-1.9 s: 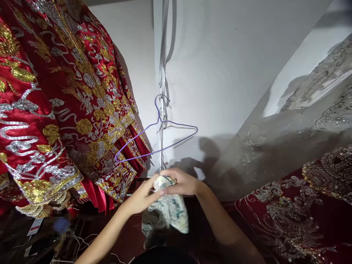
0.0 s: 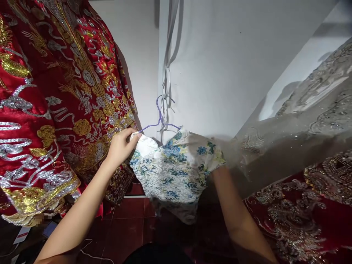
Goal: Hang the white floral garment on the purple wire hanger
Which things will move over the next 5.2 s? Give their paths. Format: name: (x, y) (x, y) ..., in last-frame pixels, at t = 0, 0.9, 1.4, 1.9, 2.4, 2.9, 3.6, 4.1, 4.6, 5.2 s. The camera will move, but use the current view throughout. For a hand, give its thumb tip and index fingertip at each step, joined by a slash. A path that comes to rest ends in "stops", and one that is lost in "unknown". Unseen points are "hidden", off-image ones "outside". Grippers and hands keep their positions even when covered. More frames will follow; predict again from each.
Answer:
white floral garment: (173, 170) (167, 227) (162, 218) (181, 174) (164, 168) (149, 164) (161, 164) (162, 166) (164, 175) (172, 163)
purple wire hanger: (163, 133) (167, 198) (160, 188) (164, 157) (167, 133) stops
left hand: (141, 135)/(140, 136) (174, 175)/(174, 185) (177, 182)/(173, 180) (135, 178)/(144, 175) (136, 179)/(138, 174) (137, 184)/(138, 179) (161, 189)/(150, 175) (169, 188)/(169, 191) (166, 137)/(169, 136) (149, 168)/(149, 172)
right hand: (220, 139)/(196, 136) (172, 165)/(173, 146) unknown

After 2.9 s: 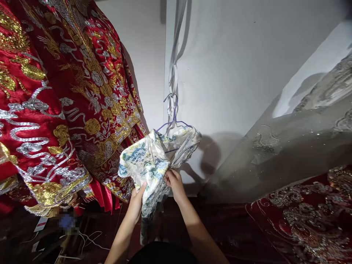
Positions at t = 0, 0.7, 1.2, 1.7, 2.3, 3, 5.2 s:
white floral garment: (156, 163) (168, 163) (169, 165) (172, 174) (179, 162) (182, 200) (179, 176)
left hand: (145, 182)/(145, 177) (168, 188)/(157, 173) (176, 187)/(177, 190) (174, 136)/(176, 135) (156, 167)/(156, 170) (180, 182)/(181, 175) (142, 135)/(143, 136)
right hand: (166, 170)/(167, 178) (167, 182)/(168, 192) (176, 136)/(172, 145) (177, 144)/(174, 151) (172, 180)/(174, 190) (179, 183)/(174, 179) (231, 145)/(216, 153)

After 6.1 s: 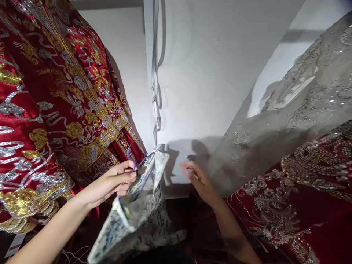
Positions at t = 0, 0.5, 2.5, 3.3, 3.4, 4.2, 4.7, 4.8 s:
white floral garment: (140, 209) (148, 182) (156, 168) (166, 158) (167, 159) (145, 174) (139, 191) (140, 198)
purple wire hanger: (137, 180) (136, 153) (154, 128) stops
left hand: (138, 173)/(136, 170) (131, 146)/(127, 147) (159, 134)/(146, 134) (155, 150)/(150, 148) (148, 132)/(140, 128) (127, 151)/(125, 145) (138, 180)/(136, 181) (152, 183)/(151, 185)
right hand: (186, 173)/(181, 166) (184, 149)/(183, 144) (162, 168)/(163, 163) (202, 129)/(198, 134) (222, 143)/(218, 145) (175, 165)/(180, 166) (149, 175)/(145, 189) (150, 175)/(145, 186)

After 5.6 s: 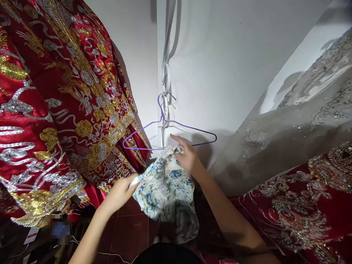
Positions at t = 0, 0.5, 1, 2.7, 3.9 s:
white floral garment: (168, 191) (161, 172) (170, 167) (180, 164) (173, 190)
purple wire hanger: (167, 132) (167, 132) (169, 127) (161, 119) (192, 132)
left hand: (141, 183)/(140, 188) (132, 153)/(136, 150) (136, 139)/(143, 134) (142, 137)/(141, 135) unknown
right hand: (176, 154)/(170, 141) (183, 157)/(177, 152) (207, 142)/(215, 128) (231, 121)/(214, 123) (237, 161)/(230, 160)

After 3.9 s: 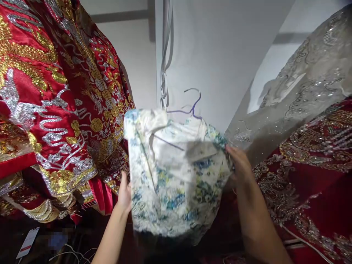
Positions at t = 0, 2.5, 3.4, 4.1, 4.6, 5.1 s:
white floral garment: (173, 176) (164, 171) (149, 161) (163, 154) (167, 155) (161, 148)
purple wire hanger: (187, 126) (166, 130) stops

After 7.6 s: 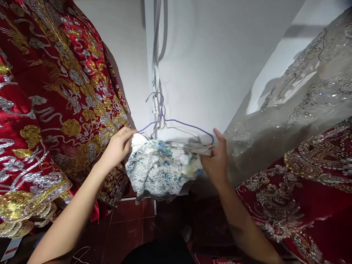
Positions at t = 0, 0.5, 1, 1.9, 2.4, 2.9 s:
white floral garment: (162, 167) (172, 173) (163, 171) (134, 211) (150, 171) (163, 166)
purple wire hanger: (168, 130) (164, 129) (159, 128) (139, 175) (144, 123) (158, 134)
left hand: (133, 138)/(140, 134) (131, 136)/(134, 135) (132, 134)/(132, 136) (142, 181)/(145, 184) (125, 159)/(127, 153) (161, 169)/(163, 167)

